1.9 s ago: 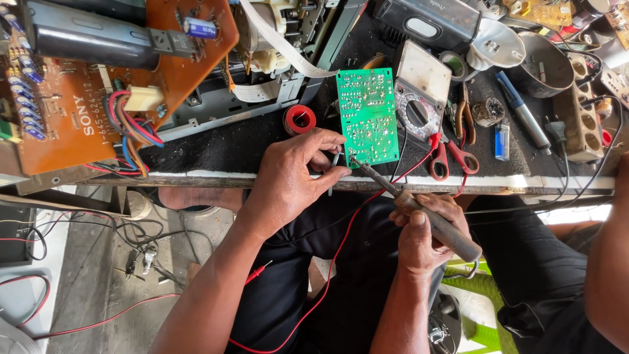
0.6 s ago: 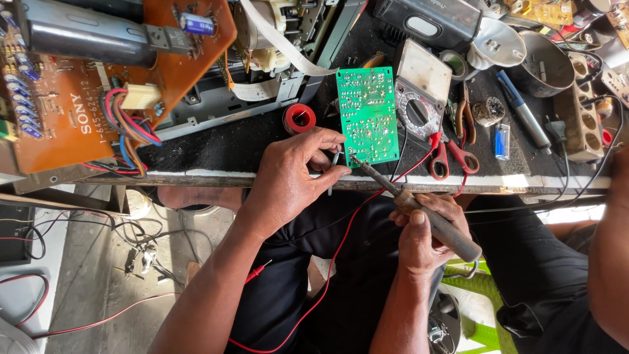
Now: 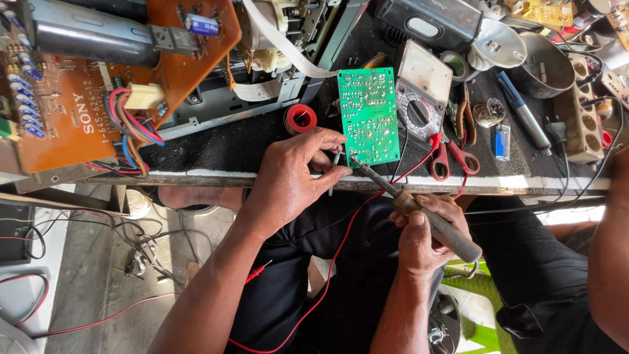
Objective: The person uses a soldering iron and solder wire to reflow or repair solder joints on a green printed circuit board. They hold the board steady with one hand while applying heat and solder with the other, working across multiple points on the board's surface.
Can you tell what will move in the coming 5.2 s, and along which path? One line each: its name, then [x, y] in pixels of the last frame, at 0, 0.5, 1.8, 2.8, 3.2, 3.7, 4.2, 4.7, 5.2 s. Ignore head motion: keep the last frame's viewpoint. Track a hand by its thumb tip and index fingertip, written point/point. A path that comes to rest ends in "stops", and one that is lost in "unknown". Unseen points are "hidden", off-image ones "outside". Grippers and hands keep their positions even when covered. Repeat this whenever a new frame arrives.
soldering iron: [414, 206] [417, 207] [416, 206] [440, 200] [454, 200] [464, 197] [475, 195] stops
thin gray cable: [334, 165] [335, 165] [335, 165] [339, 170] [346, 233] [322, 249] stops
left hand: [343, 170]/[345, 141] [343, 170]/[345, 140] [342, 170]/[345, 141] [349, 172]/[344, 145] [340, 270]/[334, 239] [330, 342]/[321, 333] [331, 323]/[334, 314] [330, 321]/[326, 320] [331, 315]/[323, 320]
right hand: [416, 217]/[422, 205] [420, 217]/[425, 205] [419, 215]/[424, 204] [452, 210]/[452, 195] [467, 214]/[463, 199] [481, 212]/[473, 196] [494, 205]/[483, 193] [495, 204]/[480, 202] [497, 203]/[483, 198]

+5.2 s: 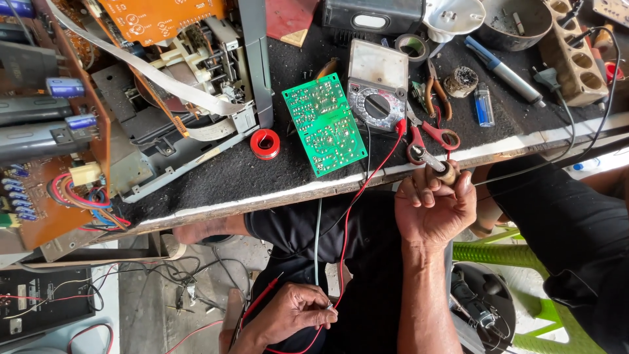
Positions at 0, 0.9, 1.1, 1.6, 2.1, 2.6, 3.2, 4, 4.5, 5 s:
thin gray cable: [316, 256] [316, 256] [317, 256] [316, 256] [317, 257] [316, 257] [316, 256] [317, 256] [300, 210] [287, 179]
left hand: [336, 318]/[332, 323] [336, 317]/[330, 323] [336, 317]/[331, 323] [336, 317]/[330, 322] [335, 316]/[329, 323] [335, 315]/[329, 322] [335, 316]/[329, 321] [342, 328]/[340, 328] [295, 213]/[300, 208] [311, 171]/[303, 159]

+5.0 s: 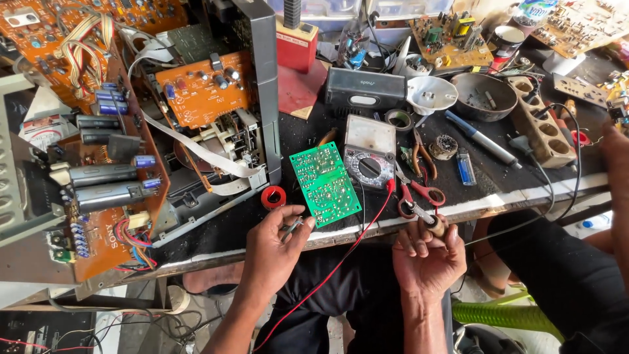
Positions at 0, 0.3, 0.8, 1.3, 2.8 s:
thin gray cable: [291, 229] [293, 224] [292, 213] [286, 210] [286, 215]

